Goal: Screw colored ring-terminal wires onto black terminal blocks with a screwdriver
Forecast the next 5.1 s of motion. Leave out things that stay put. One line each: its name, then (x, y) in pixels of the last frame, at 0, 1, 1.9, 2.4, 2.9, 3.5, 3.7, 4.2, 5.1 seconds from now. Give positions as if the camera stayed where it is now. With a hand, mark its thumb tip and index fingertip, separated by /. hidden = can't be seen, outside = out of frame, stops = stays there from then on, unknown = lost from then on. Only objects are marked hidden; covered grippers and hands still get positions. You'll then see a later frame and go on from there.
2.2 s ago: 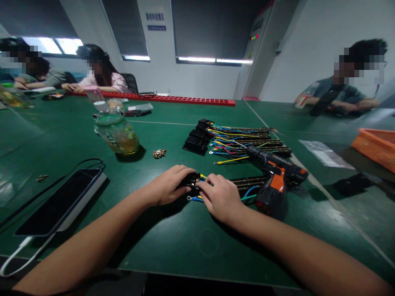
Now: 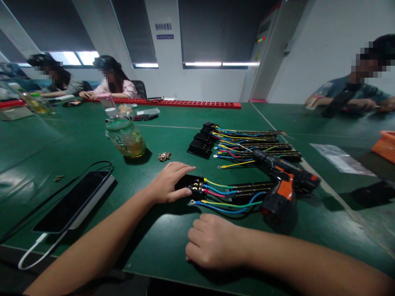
left hand: (192, 192)/(196, 170) (189, 182)/(192, 160) (179, 172)/(187, 152) (176, 164)/(176, 146) (171, 160)/(167, 144) (164, 166)/(169, 155) (165, 166)/(170, 156) (165, 166)/(169, 158) (166, 164)/(170, 159)

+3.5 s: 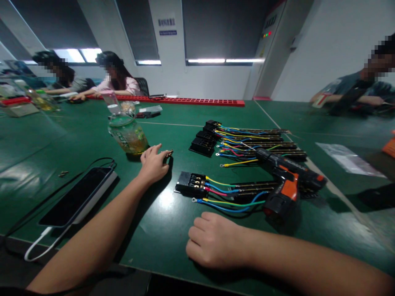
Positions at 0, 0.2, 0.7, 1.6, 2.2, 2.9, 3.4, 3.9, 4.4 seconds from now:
left hand: (166, 163)/(170, 152) (167, 164)/(172, 154) (167, 163)/(171, 155) (168, 162)/(171, 157) (172, 159)/(173, 158) (173, 162)/(172, 163) (173, 164)/(172, 164) (174, 165)/(174, 166) (176, 166)/(177, 165)

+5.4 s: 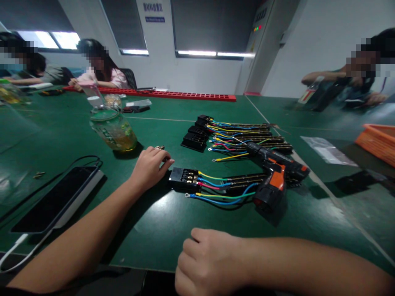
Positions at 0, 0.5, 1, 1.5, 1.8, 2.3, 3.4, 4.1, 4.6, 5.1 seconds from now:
left hand: (172, 160)/(168, 161) (173, 159)/(168, 160) (173, 159)/(169, 161) (173, 159)/(169, 161) (174, 159)/(169, 161) (174, 160)/(170, 162) (175, 161)/(172, 163) (179, 166)/(180, 167) (184, 168)/(185, 168) (184, 168)/(186, 168)
right hand: (180, 279)/(190, 275) (187, 235)/(187, 232) (195, 219)/(197, 221) (196, 217)/(197, 216) (197, 216)/(197, 214) (198, 215)/(197, 211) (197, 187)/(202, 167) (193, 183)/(200, 163) (196, 177)/(197, 172) (201, 172)/(199, 174)

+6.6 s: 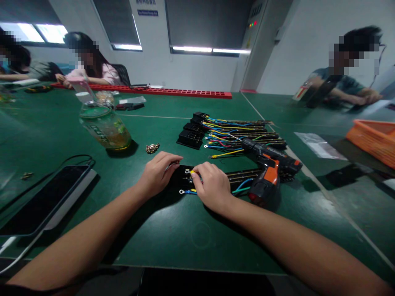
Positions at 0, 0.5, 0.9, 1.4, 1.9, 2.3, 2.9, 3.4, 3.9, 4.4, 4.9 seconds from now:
left hand: (176, 163)/(181, 160) (177, 163)/(183, 162) (177, 165)/(184, 164) (178, 166)/(181, 161) (179, 168)/(180, 167) (181, 170)/(183, 169) (182, 171)/(185, 171) stops

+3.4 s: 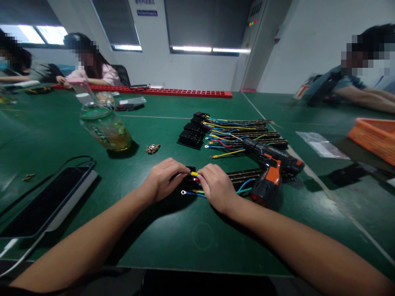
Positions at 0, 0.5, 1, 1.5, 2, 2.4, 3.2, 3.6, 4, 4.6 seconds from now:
left hand: (185, 173)/(189, 174) (187, 174)/(188, 175) (186, 173)/(188, 175) (185, 174)/(187, 172) (183, 182)/(188, 166) (177, 181)/(188, 166) stops

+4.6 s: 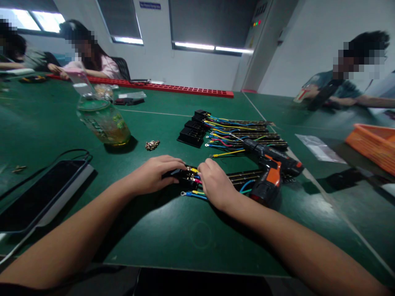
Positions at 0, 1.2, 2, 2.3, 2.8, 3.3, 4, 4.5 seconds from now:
right hand: (204, 173)/(198, 175) (203, 172)/(198, 176) (201, 174)/(201, 175) (204, 175)/(203, 177) (209, 176)/(212, 176) (248, 178)/(247, 179) (264, 176)/(290, 166) (259, 175)/(295, 168)

